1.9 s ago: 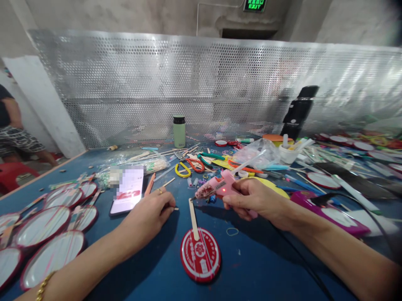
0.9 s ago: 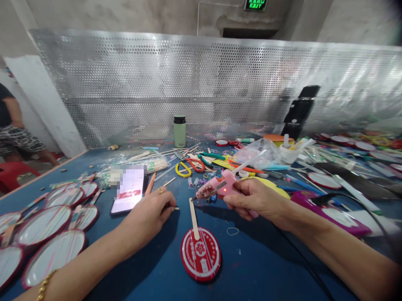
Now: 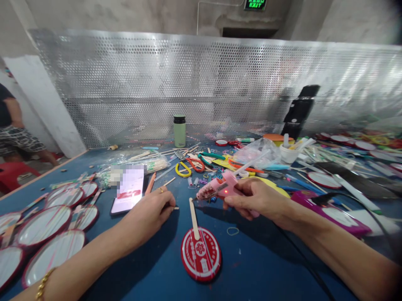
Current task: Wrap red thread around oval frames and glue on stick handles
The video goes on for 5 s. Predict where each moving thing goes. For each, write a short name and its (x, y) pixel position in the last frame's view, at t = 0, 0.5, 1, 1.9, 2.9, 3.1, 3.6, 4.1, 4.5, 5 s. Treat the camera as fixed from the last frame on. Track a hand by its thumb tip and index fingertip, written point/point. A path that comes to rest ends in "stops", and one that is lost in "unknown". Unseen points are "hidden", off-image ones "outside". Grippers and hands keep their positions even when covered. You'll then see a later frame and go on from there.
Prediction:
pink hot glue gun: (226, 186) (236, 176) (241, 178) (240, 179) (238, 179) (239, 179) (240, 178) (240, 178) (248, 171) (322, 195)
tiny wooden stick piece: (177, 208) (179, 198) (191, 199) stops
left hand: (168, 205)/(172, 211) (173, 198)/(174, 204) (184, 196)/(185, 203) (184, 197)/(187, 204) (185, 198)/(187, 204) (185, 198)/(188, 203) (179, 196)/(187, 201) (180, 197)/(189, 201) (170, 188)/(177, 188) (175, 200)/(181, 205)
right hand: (222, 197)/(227, 207) (230, 187)/(233, 199) (233, 188)/(231, 196) (231, 191)/(231, 197) (230, 193)/(230, 199) (230, 193)/(230, 199) (232, 189)/(230, 194) (232, 188)/(230, 194) (236, 181)/(243, 192) (322, 206)/(307, 204)

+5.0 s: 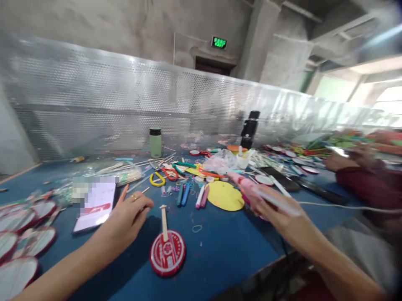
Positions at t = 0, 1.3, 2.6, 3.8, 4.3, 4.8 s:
pink hot glue gun: (250, 189) (225, 197) (225, 194) (230, 196) stops
red oval frame with stick handle: (168, 252) (168, 252) (168, 252) (174, 250) (164, 233) (162, 212)
left hand: (147, 207)/(153, 211) (146, 208)/(166, 204) (150, 209)/(164, 206) (188, 276)/(173, 213) (163, 241)/(165, 196) (159, 222)/(159, 184)
right hand: (249, 196)/(244, 197) (233, 205)/(228, 196) (231, 199)/(222, 191) (177, 182)/(180, 192) (179, 181)/(183, 191) (178, 185)/(183, 197)

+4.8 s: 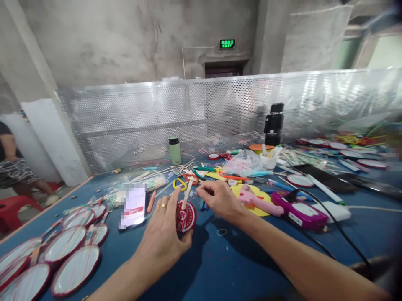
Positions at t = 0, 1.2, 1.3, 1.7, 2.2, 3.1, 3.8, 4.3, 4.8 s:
red oval frame with stick handle: (185, 216) (183, 203) (184, 202) (186, 207) (187, 214) stops
left hand: (183, 225)/(180, 190) (179, 209)/(185, 186) (179, 209)/(185, 188) (180, 204)/(179, 205) (181, 211)/(173, 221) (176, 213)/(172, 222) stops
right hand: (197, 190)/(204, 202) (190, 209)/(192, 214) (191, 207)/(193, 213) (198, 208)/(200, 215) (199, 213)/(200, 221) stops

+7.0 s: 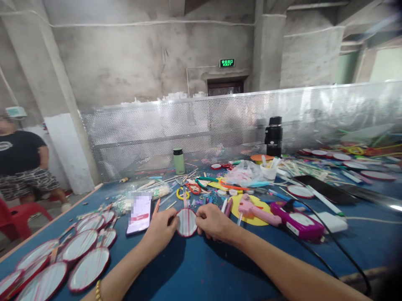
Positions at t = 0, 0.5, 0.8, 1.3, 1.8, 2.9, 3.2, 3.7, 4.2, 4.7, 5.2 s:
red oval frame with stick handle: (187, 222) (187, 222) (186, 222) (186, 222) (186, 221) (195, 236) (195, 237) (179, 230) (180, 233) (179, 231) (172, 223)
red and yellow scissors: (188, 191) (188, 191) (188, 191) (188, 191) (188, 191) (188, 191) (188, 191) (188, 191) (188, 191) (186, 189) (198, 185)
left hand: (178, 217)/(173, 225) (178, 216)/(172, 225) (177, 215)/(172, 225) (177, 216)/(173, 224) (176, 217)/(173, 225) (182, 228)/(181, 237) (182, 228)/(180, 238) (169, 223)/(165, 232) (171, 225)/(166, 234) (169, 224)/(166, 233) (161, 218)/(159, 228)
right hand: (199, 224)/(200, 230) (199, 224)/(199, 231) (199, 224)/(199, 231) (199, 224)/(198, 230) (199, 224)/(197, 231) (198, 189)/(196, 203) (203, 187)/(197, 198) (212, 167)/(213, 175) (184, 186)/(186, 181) (181, 188)/(182, 183) (194, 172)/(194, 188)

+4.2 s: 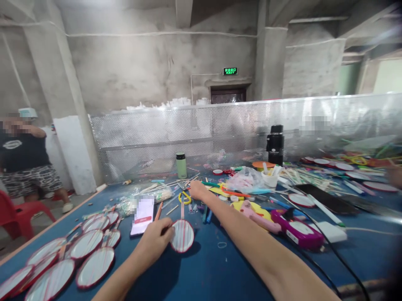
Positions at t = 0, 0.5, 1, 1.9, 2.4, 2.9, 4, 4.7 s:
red oval frame with stick handle: (182, 236) (181, 234) (174, 226) (165, 210) (162, 211) (162, 209) (164, 208) (166, 211)
red and yellow scissors: (187, 196) (188, 194) (201, 190) (206, 221) (214, 212) (212, 225) (211, 228) (215, 225)
left hand: (173, 228)/(169, 237) (171, 227)/(168, 236) (164, 221)/(162, 231) (157, 210)/(156, 215) (152, 211)/(153, 216) (155, 206)/(153, 212) (158, 208)/(156, 214) (156, 207)/(157, 212)
right hand: (186, 190)/(188, 185) (182, 192)/(184, 187) (196, 177)/(197, 193) (204, 193)/(191, 223) (212, 190)/(200, 222) (204, 197)/(199, 235) (200, 201)/(195, 240) (197, 204)/(194, 218)

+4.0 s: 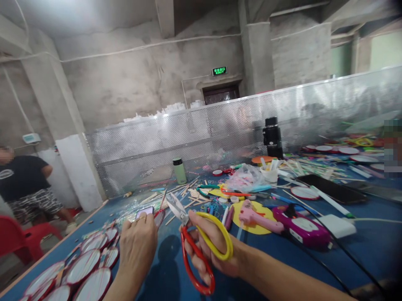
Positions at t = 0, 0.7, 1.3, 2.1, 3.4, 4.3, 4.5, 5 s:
red oval frame with stick handle: (159, 219) (162, 223) (155, 223) (156, 225) (159, 224) (162, 230) (160, 229) (169, 220)
red and yellow scissors: (198, 238) (200, 235) (200, 232) (199, 234) (198, 235) (201, 231) (203, 226) (204, 223)
left hand: (151, 221)/(151, 227) (150, 220)/(152, 224) (144, 216)/(147, 223) (146, 216)/(150, 223) (159, 216)/(154, 229) (164, 220)/(161, 234) (161, 220)/(158, 233) (164, 213)/(163, 222)
right hand: (192, 208)/(187, 252) (185, 213)/(187, 227) (189, 209)/(191, 236) (189, 208)/(190, 249) (192, 208)/(190, 250) (189, 205)/(193, 234) (193, 201)/(196, 229) (189, 209)/(196, 227)

